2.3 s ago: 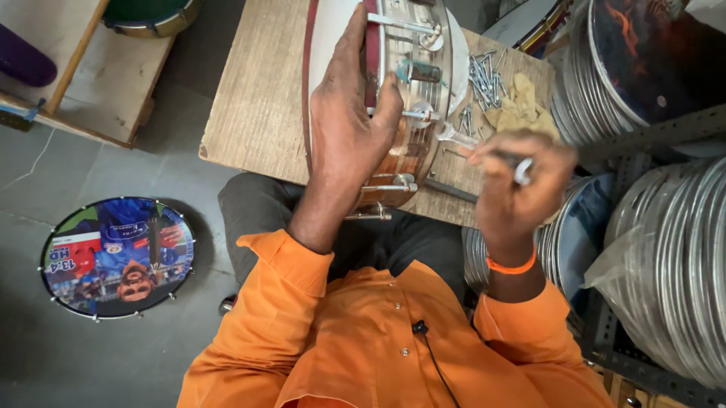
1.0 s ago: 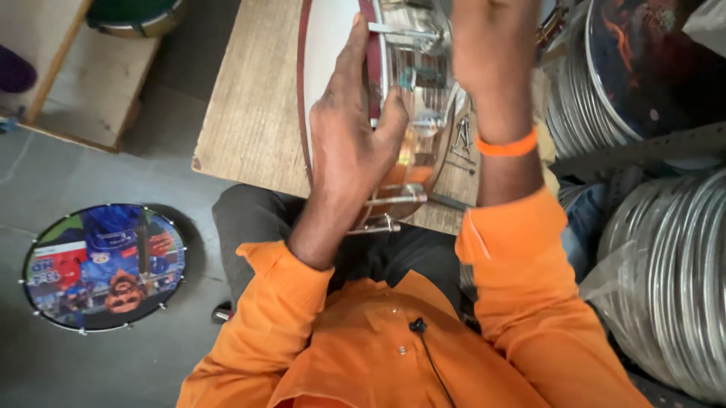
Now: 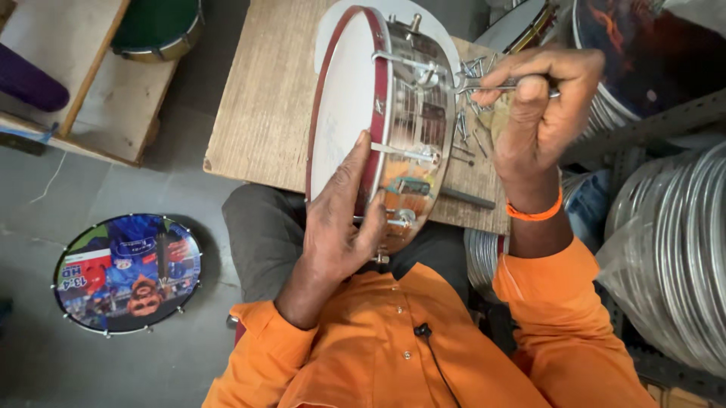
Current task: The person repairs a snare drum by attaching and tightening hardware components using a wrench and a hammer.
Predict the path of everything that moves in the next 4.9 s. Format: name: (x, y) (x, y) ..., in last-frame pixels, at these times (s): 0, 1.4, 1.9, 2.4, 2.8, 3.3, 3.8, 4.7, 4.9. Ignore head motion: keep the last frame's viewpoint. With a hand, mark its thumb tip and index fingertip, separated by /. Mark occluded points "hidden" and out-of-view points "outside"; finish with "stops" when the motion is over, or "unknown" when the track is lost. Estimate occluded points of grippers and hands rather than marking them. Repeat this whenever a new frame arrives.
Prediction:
snare drum with red rim: (383, 134) (380, 137) (382, 125) (374, 117) (377, 112) (374, 154) (397, 133) (394, 135) (400, 137)
small steel wrench: (507, 87) (502, 20) (488, 74) (479, 48) (472, 28) (443, 29) (467, 165) hidden hidden
metal tension hook rod: (402, 152) (402, 152) (402, 152) (402, 152) (402, 152) (402, 152) (402, 152) (410, 117) (411, 119)
left hand: (374, 194)/(358, 137) (364, 190)/(346, 131) (376, 189)/(358, 129) (377, 188)/(355, 121) (379, 196)/(361, 127) (364, 196)/(347, 126) (370, 180)/(357, 109) (358, 155)/(339, 93) (350, 126)/(343, 93)
right hand: (530, 96)/(533, 71) outside (488, 79)/(499, 61) (435, 98)/(447, 74) (500, 15)/(481, 6) outside (474, 162)/(468, 157) (419, 132)/(433, 106) (415, 142)/(431, 117)

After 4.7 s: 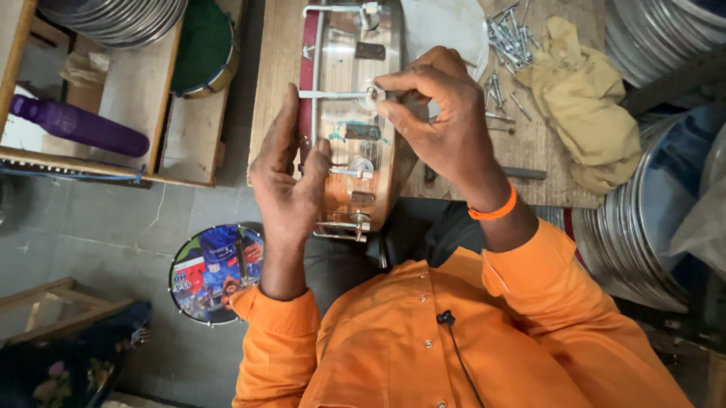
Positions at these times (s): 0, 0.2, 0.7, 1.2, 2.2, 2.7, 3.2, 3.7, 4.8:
snare drum with red rim: (354, 113) (360, 114) (358, 114) (354, 117) (345, 121) (343, 122) (338, 118) (336, 130) (329, 136)
metal tension hook rod: (334, 95) (334, 97) (334, 98) (334, 96) (320, 110) (310, 111) (305, 112) (293, 117) (286, 120)
small steel nut: (380, 94) (380, 101) (381, 101) (385, 92) (368, 115) (488, 107) hidden hidden hidden
small steel nut: hidden hidden hidden hidden hidden hidden hidden (469, 102) (346, 122)
left hand: (323, 141)/(287, 86) (304, 115)/(293, 85) (305, 101)/(298, 87) (312, 124)/(295, 91) (312, 118)/(283, 102) (296, 121)/(274, 107) (287, 122)/(263, 119) (288, 129)/(261, 118) (296, 125)/(267, 112)
right hand: (374, 106)/(376, 76) (371, 116)/(377, 88) (374, 116)/(380, 92) (378, 107)/(380, 84) (363, 129)/(365, 105) (496, 97)/(495, 82) (472, 153)/(467, 143) (471, 112)/(467, 103) (341, 128)/(352, 120)

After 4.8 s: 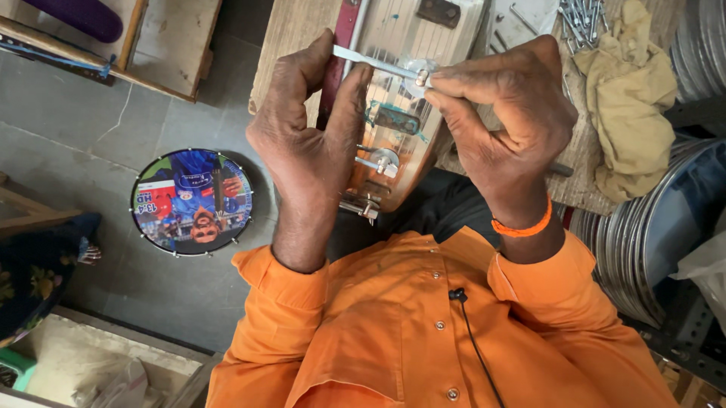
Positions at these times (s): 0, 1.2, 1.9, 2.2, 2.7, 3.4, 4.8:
snare drum with red rim: (399, 93) (397, 97) (395, 103) (398, 101) (398, 99) (396, 95) (385, 103)
metal tension hook rod: (375, 63) (370, 70) (370, 74) (370, 75) (370, 78) (373, 72) (369, 83)
left hand: (361, 69)/(329, 44) (356, 77)/(321, 49) (352, 90)/(322, 63) (350, 97)/(320, 67) (350, 95)/(320, 67) (356, 96)/(321, 66) (355, 87)/(347, 53)
right hand: (419, 86)/(442, 79) (430, 96)/(443, 73) (430, 94)/(439, 80) (426, 92)/(439, 81) (414, 106)/(439, 78) (420, 82)/(434, 58) (432, 83)/(440, 67)

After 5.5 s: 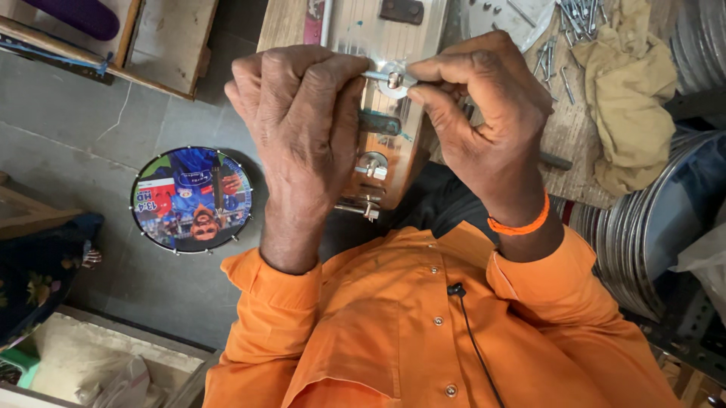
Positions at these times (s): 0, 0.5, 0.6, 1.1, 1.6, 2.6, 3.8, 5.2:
metal tension hook rod: (372, 75) (374, 74) (374, 73) (372, 78) (373, 82) (345, 79) (344, 91) (350, 90)
small steel nut: (410, 80) (406, 78) (407, 77) (406, 83) (403, 85) (401, 82) (398, 98) (405, 99)
left hand: (361, 73)/(361, 59) (361, 74)/(362, 59) (361, 74)/(362, 57) (360, 78)/(361, 60) (354, 85)/(361, 65) (330, 116)/(286, 75) (333, 121)/(294, 84) (336, 115)/(301, 75)
right hand: (410, 83)/(424, 71) (407, 81)/(418, 66) (404, 81)/(416, 61) (403, 90)/(415, 77) (399, 88)/(412, 72) (395, 87)/(406, 68) (398, 105)/(398, 80) (402, 109)/(410, 87)

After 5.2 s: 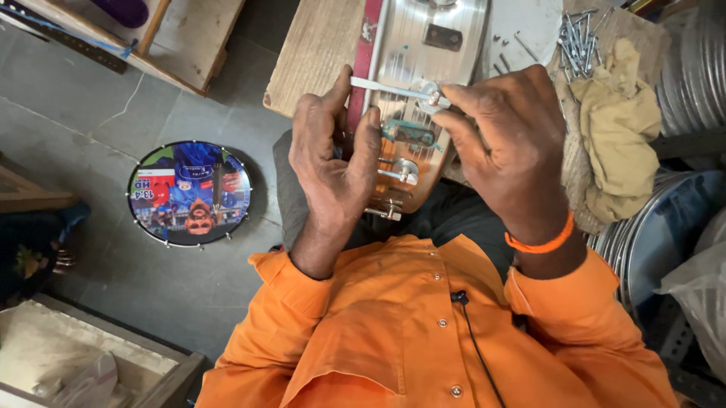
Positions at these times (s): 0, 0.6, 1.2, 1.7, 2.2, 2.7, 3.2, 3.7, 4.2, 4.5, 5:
small steel nut: (444, 102) (451, 99) (452, 94) (448, 95) (452, 99) (446, 95) (451, 93) (448, 96) (447, 102) (448, 98) (462, 91)
right hand: (438, 111)/(452, 90) (437, 104)/(457, 89) (442, 102)/(459, 84) (439, 102)/(458, 88) (439, 105)/(459, 92) (433, 107)/(447, 79) (437, 103)/(459, 85) (433, 106)/(458, 93) (438, 119)/(448, 86) (434, 105)/(458, 91) (459, 92)/(469, 85)

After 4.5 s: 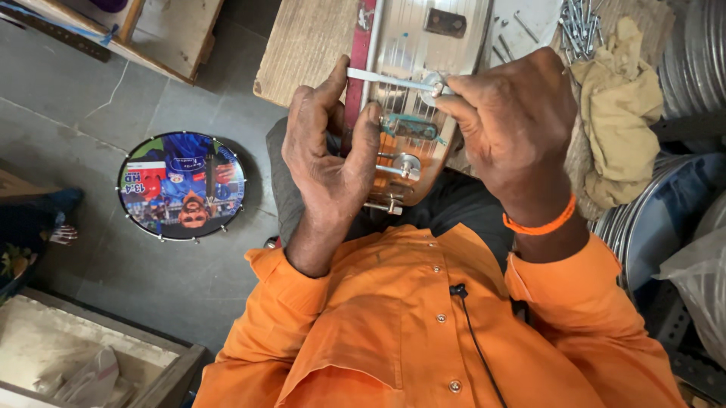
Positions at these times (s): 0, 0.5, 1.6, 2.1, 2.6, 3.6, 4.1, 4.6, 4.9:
metal tension hook rod: (390, 79) (387, 84) (376, 81) (376, 82) (373, 79) (378, 75) (392, 75) (395, 63) (373, 50)
small steel nut: (447, 90) (461, 82) (456, 88) (441, 93) (439, 95) (440, 90) (450, 88) (452, 81) hidden
left hand: (372, 109)/(342, 68) (371, 110)/(340, 70) (335, 83)/(336, 76) (340, 78)/(337, 70) (332, 79)/(332, 78) (339, 80)/(333, 66) (360, 93)/(343, 61) (371, 83)/(347, 52) (348, 62)/(330, 30)
right hand: (432, 98)/(457, 82) (458, 83)/(468, 76) (446, 90)/(469, 80) (438, 100)/(454, 81) (440, 105)/(455, 88) (435, 101)/(456, 85) (441, 96)/(463, 81) (452, 85)/(473, 74) (517, 110)/(529, 106)

